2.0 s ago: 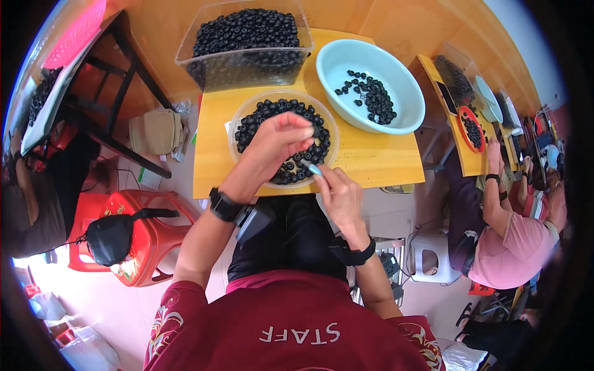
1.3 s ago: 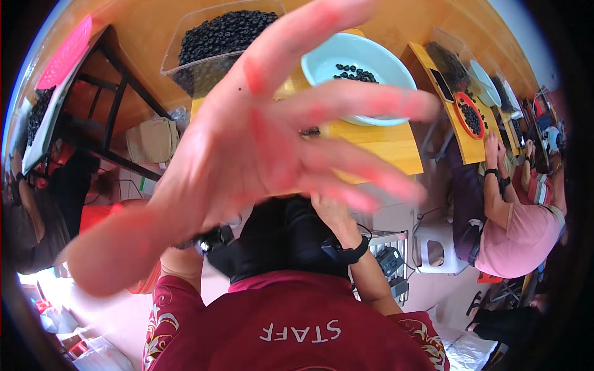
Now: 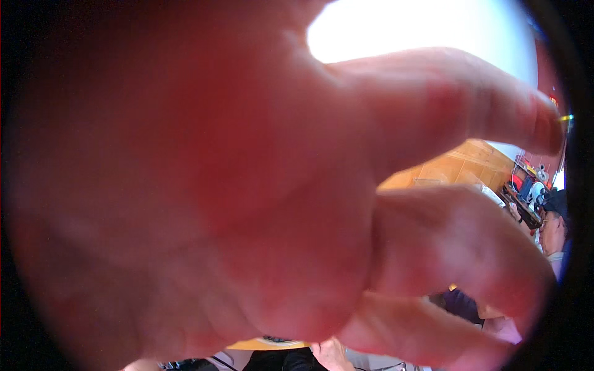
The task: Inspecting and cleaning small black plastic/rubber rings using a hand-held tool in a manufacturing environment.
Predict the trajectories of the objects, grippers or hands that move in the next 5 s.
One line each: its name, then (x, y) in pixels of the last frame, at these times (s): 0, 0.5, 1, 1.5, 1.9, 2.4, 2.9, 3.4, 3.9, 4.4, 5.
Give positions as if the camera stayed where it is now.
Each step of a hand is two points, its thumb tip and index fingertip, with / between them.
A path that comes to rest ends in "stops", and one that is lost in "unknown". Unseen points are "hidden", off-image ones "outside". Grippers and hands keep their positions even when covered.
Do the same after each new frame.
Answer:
small knife with light blue handle: hidden hidden hidden (310, 332) (306, 338) (312, 341) (315, 336) (318, 340) (324, 343) (308, 352) (310, 355)
right hand: (313, 338)/(310, 334) (308, 338)/(310, 333) (308, 330)/(309, 326) (313, 336)/(313, 329) (310, 344)/(310, 337) (316, 346)/(316, 339) (318, 341)/(319, 335) (322, 344)/(321, 338) (328, 347)/(328, 341) (312, 356)/(310, 348) (312, 361)/(312, 350)

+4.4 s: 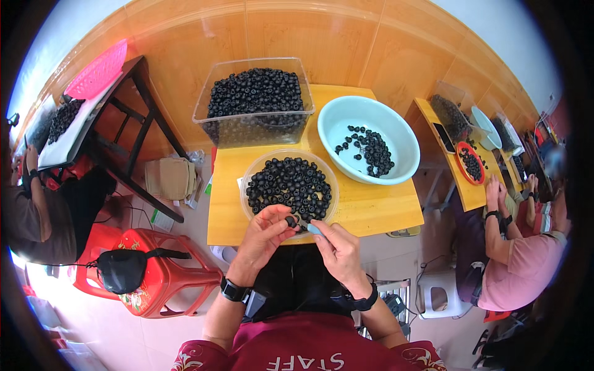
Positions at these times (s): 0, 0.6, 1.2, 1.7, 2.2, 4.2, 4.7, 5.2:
small knife with light blue handle: (313, 229) (315, 234) (311, 232) (328, 210) (314, 213) (318, 212) (318, 212) (340, 195)
small black ring: (291, 221) (300, 225) (299, 226) (292, 227) (327, 168) hidden hidden hidden
left hand: (283, 222)/(285, 211) (294, 226)/(298, 217) (291, 226)/(291, 220) (284, 227)/(285, 221) (322, 166)/(321, 163) (300, 204)/(303, 195) (299, 204)/(301, 197) (297, 210)/(299, 202)
right hand: (317, 235)/(316, 224) (318, 242)/(318, 226) (314, 239)/(314, 222) (334, 217)/(333, 209) (319, 220)/(320, 212) (323, 220)/(323, 205) (323, 220)/(323, 203) (345, 201)/(344, 191)

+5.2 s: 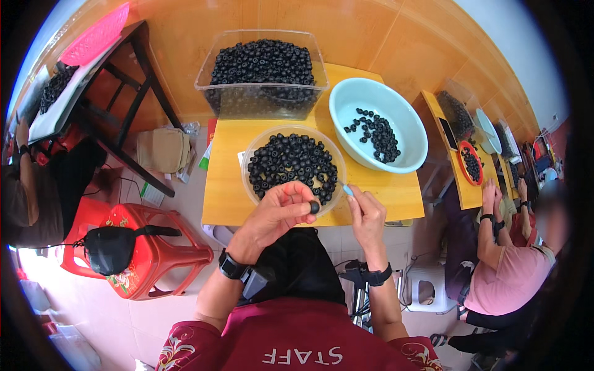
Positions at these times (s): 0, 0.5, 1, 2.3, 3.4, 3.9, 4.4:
small knife with light blue handle: (347, 190) (323, 201) (323, 201) (340, 198) (330, 204) (319, 195) (324, 196)
small black ring: (314, 207) (309, 193) hidden hidden hidden hidden hidden
left hand: (309, 207)/(312, 199) (312, 199)/(309, 186) (380, 115)/(374, 101) (311, 193)/(317, 185) (309, 194)/(311, 185) (301, 192)/(300, 186) (306, 191)/(308, 183)
right hand: (352, 197)/(352, 187) (328, 207)/(329, 199) (326, 207)/(327, 201) (342, 205)/(336, 197) (333, 214)/(333, 194) (325, 205)/(324, 190) (328, 202)/(329, 195)

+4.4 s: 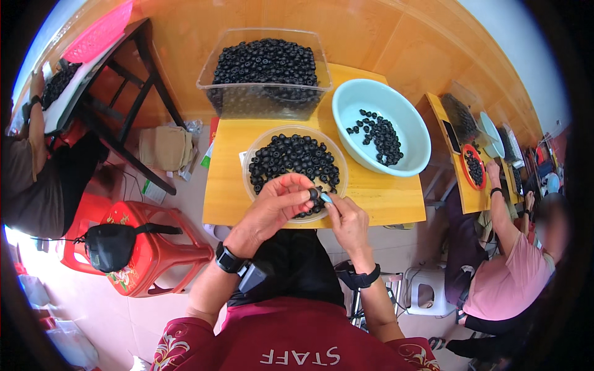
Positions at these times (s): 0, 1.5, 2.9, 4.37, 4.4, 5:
small knife with light blue handle: (325, 198) (326, 195) (316, 212) (322, 206) stops
left hand: (306, 193)/(309, 185) (304, 192)/(308, 187) (295, 202)/(299, 196) (364, 128)/(362, 117) (360, 129)/(357, 119) (294, 207)/(293, 197)
right hand: (329, 204)/(331, 197) (331, 203)/(332, 197) (320, 219)/(321, 203) (323, 212)/(325, 205) stops

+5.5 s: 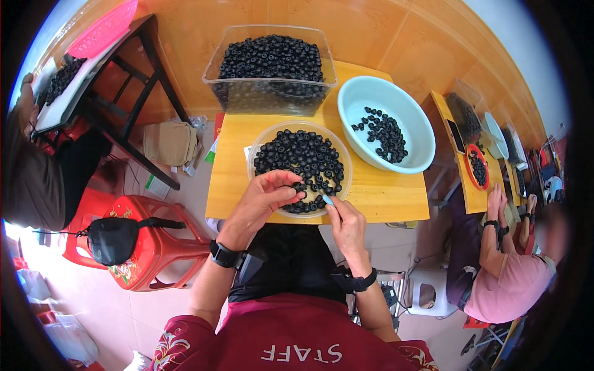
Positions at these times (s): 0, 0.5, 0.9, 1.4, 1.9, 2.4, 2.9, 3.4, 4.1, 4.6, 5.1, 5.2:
small knife with light blue handle: (327, 199) (327, 201) (328, 200) (332, 207) (318, 216) (318, 214) (345, 191) (326, 202) stops
small black ring: (299, 188) (300, 202) (300, 198) (309, 202) (307, 205) (307, 205) (301, 211) (308, 191) hidden hidden hidden hidden
left hand: (293, 191)/(296, 177) (290, 196)/(299, 194) (291, 193)/(302, 187) (301, 199)/(305, 192) (297, 201)/(302, 195) (297, 201)/(302, 197) (294, 208)/(300, 203) (306, 192)/(309, 181) (290, 187)/(290, 183) (302, 215)/(296, 207) (301, 193)/(304, 187) (299, 189)/(305, 182)
right hand: (330, 206)/(331, 200) (330, 209)/(331, 201) (331, 208)/(332, 200) (337, 215)/(337, 202) (323, 224)/(325, 208) (323, 221)/(324, 204) (348, 198)/(349, 186) (331, 209)/(332, 202) stops

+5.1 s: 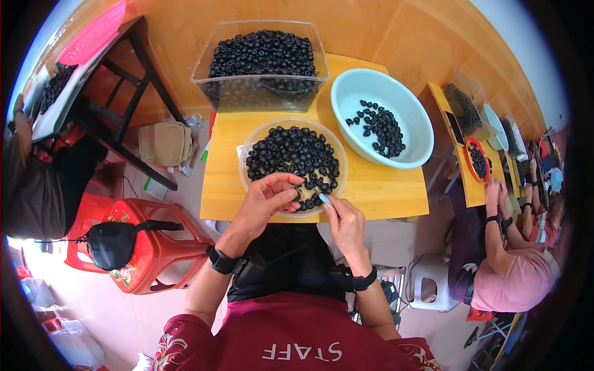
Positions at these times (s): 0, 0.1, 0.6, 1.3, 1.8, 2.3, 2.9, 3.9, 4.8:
small knife with light blue handle: (324, 198) (324, 196) (313, 208) (314, 207) (323, 184) (351, 195) (350, 203) (337, 192) (317, 193)
small black ring: (296, 195) (298, 192) (299, 194) (300, 198) (300, 206) (313, 172) hidden hidden hidden
left hand: (295, 192)/(297, 186) (293, 189)/(299, 181) (291, 192)/(299, 183) (291, 195)/(299, 188) (292, 198)/(297, 192) (303, 169)/(306, 161) (303, 147)/(305, 144) (272, 169)/(277, 163) (286, 176)/(290, 168)
right hand: (327, 205)/(328, 198) (328, 204)/(329, 195) (317, 216)/(319, 201) (317, 216)/(320, 199) (326, 194)/(327, 180) (356, 202)/(357, 192) (353, 211)/(354, 203) (340, 201)/(342, 191) (319, 202)/(321, 187)

